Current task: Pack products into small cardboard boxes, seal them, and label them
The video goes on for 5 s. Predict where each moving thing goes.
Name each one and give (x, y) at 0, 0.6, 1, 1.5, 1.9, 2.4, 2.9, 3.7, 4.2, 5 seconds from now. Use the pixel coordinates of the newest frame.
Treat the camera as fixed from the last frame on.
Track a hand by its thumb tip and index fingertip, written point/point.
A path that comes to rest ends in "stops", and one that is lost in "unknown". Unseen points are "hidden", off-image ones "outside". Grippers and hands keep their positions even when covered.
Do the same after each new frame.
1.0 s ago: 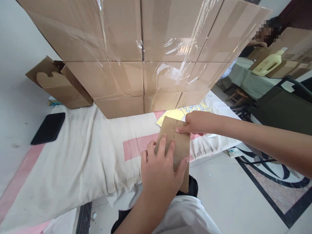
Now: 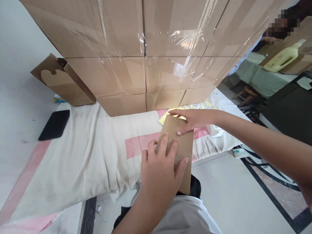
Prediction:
taped small cardboard box: (176, 152) (175, 155) (146, 137) (135, 141) (131, 147) (128, 148) (126, 147) (125, 147) (140, 135) (137, 140)
small blue-bordered white label: hidden hidden hidden hidden hidden (200, 108) (193, 105) (171, 122) (171, 125) (171, 131)
left hand: (182, 156)/(175, 142) (172, 156)/(173, 144) (134, 127)/(134, 118) (120, 104)/(120, 113) (124, 113)/(123, 116) (126, 113)/(124, 117) (127, 114)/(125, 116) (128, 114)/(125, 117) (129, 114)/(125, 117) (126, 115)/(125, 117)
right hand: (179, 134)/(168, 116) (175, 132)/(169, 116) (164, 120)/(160, 109) (200, 107)/(201, 109) (198, 110)/(200, 109) (201, 110)/(199, 111) (193, 104)/(193, 101) (171, 123)/(173, 124) (172, 127)/(172, 123) (170, 133)/(162, 117)

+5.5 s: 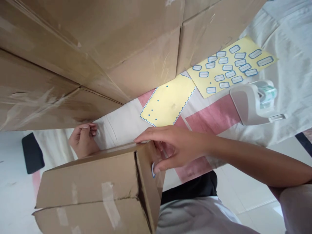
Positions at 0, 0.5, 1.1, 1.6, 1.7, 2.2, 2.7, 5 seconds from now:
left hand: (90, 127)/(90, 128) (89, 128)/(90, 128) (90, 128)/(90, 129) (89, 128)/(90, 129) (89, 128)/(90, 128) (86, 129)/(87, 128) (83, 130)/(84, 130) (99, 133)/(104, 130)
right hand: (155, 176)/(133, 145) (155, 172)/(135, 147) (154, 164)/(134, 147) (153, 166)/(134, 148) (152, 171)/(134, 150) (151, 170)/(130, 151) (151, 181)/(126, 149) unknown

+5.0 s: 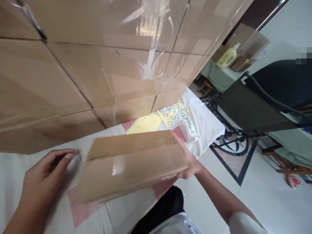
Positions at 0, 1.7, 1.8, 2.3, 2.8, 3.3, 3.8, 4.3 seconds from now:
left hand: (72, 155)/(74, 153) outside outside outside outside outside outside outside

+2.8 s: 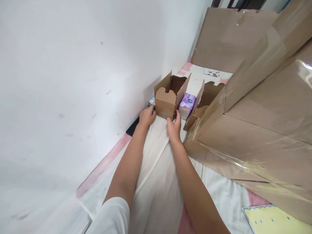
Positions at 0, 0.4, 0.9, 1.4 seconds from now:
left hand: (155, 112)/(156, 106) (149, 106)/(153, 107) (155, 114)/(154, 116) (147, 115)/(147, 118)

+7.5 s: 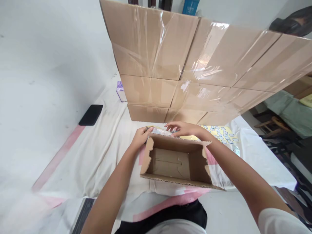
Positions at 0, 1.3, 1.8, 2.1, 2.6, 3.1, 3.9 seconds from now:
open cardboard box with notched flaps: (176, 162) hidden (179, 160) (175, 167) (179, 160) (176, 176) (168, 160)
blue snack bag: (162, 132) (213, 129) (170, 153) (158, 160) (161, 158) (170, 154) hidden
right hand: (171, 136)/(164, 128) (202, 147)/(191, 125) unknown

